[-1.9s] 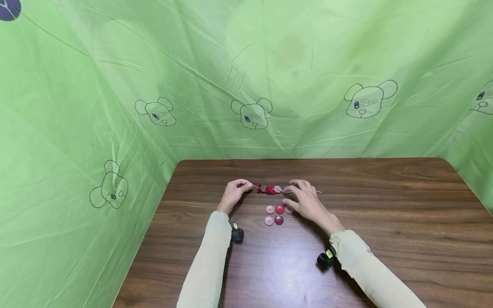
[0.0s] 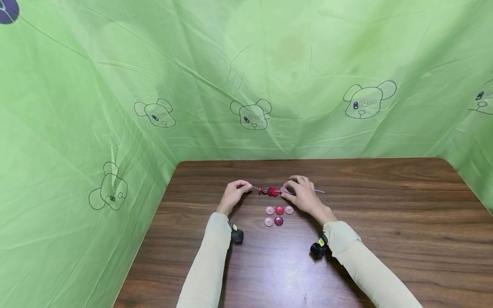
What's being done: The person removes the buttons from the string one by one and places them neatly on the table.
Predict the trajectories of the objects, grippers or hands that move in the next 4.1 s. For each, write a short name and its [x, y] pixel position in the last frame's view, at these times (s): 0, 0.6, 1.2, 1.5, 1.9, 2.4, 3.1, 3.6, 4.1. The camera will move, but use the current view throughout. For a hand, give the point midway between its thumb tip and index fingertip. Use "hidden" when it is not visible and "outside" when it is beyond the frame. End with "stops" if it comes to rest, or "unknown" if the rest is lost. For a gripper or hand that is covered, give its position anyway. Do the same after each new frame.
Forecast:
light pink button: [283, 190] [290, 190] [295, 190] [298, 189] [301, 189] [306, 189] [311, 189] [314, 189] [320, 188]
right hand: [282, 192] [288, 192] [294, 193] [297, 193] [301, 192] [305, 191] [311, 191] [315, 191] [320, 190]

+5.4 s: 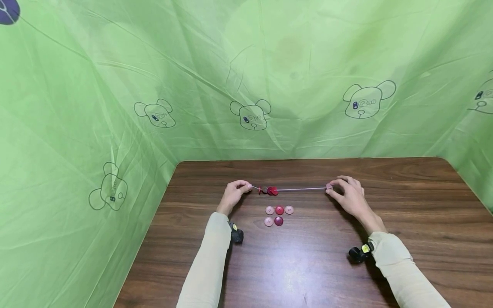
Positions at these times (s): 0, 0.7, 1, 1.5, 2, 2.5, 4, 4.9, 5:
light pink button: [329, 187] [333, 187] [332, 187] [323, 190] [311, 196] [298, 205] [289, 221] stops
right hand: [329, 189] [334, 189] [332, 189] [323, 192] [310, 198] [298, 208] [287, 222] [283, 209] [282, 206]

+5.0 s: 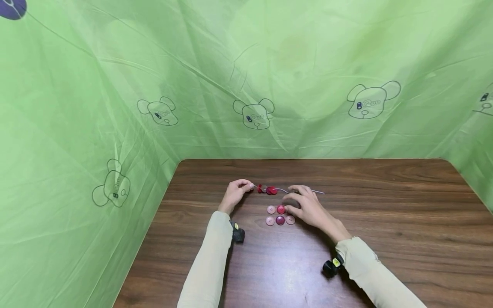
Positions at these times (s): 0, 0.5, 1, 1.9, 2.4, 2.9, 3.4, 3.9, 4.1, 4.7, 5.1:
red button: [273, 191] [273, 191] [274, 190] [275, 190] [278, 189] [285, 190] [290, 189] [297, 188] [300, 188] [304, 187] [306, 186]
right hand: [284, 206] [278, 196] [275, 191] [273, 191] [277, 190] [283, 191] [290, 191] [296, 190] [299, 190] [304, 189] [307, 189]

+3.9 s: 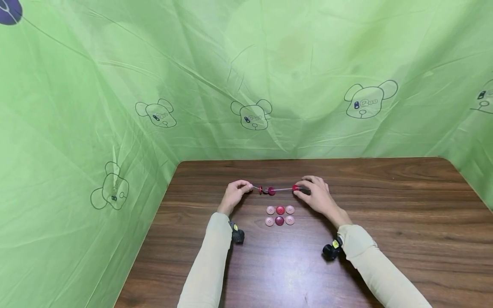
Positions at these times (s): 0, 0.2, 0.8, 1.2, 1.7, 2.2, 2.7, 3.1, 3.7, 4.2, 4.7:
red button: [296, 188] [299, 188] [303, 187] [305, 186] [310, 186] [314, 185] [320, 186] [324, 185] [329, 187] stops
right hand: [295, 190] [297, 190] [302, 189] [305, 190] [309, 189] [314, 188] [320, 188] [324, 188] [329, 189] stops

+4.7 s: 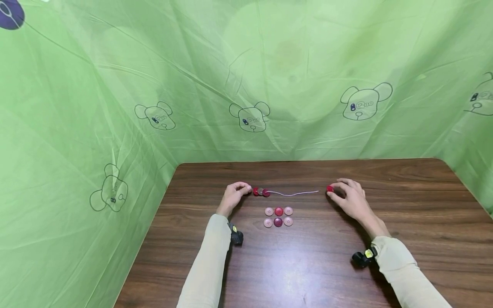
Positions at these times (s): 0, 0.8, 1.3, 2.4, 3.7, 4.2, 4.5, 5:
thin pink string with buttons: [285, 195] [284, 195] [284, 195] [280, 194] [300, 193] [300, 194] [303, 192] [271, 193]
red button: [330, 189] [303, 206] [298, 211] hidden hidden hidden hidden hidden
dark magenta button: [266, 193] [266, 193] [266, 193] [266, 193] [267, 193] [267, 193] [270, 193] [276, 193]
right hand: [330, 191] [302, 208] [298, 212] [285, 203] [263, 195] [265, 195] [267, 194] [274, 194]

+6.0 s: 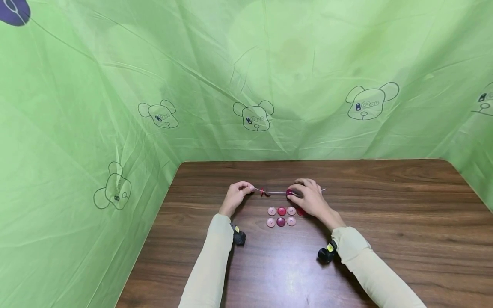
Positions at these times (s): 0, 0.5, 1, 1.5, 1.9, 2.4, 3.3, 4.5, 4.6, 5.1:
thin pink string with buttons: [281, 193] [286, 194] [288, 194] [289, 194] [290, 194] [290, 193] [292, 193] [293, 192] [289, 193] [288, 194]
dark magenta button: [290, 193] [297, 194] [302, 195] [305, 195] [307, 194] [311, 193] [322, 193] [336, 192] [337, 192] [329, 197]
right hand: [288, 194] [295, 196] [300, 196] [304, 195] [307, 195] [311, 195] [322, 195] unknown

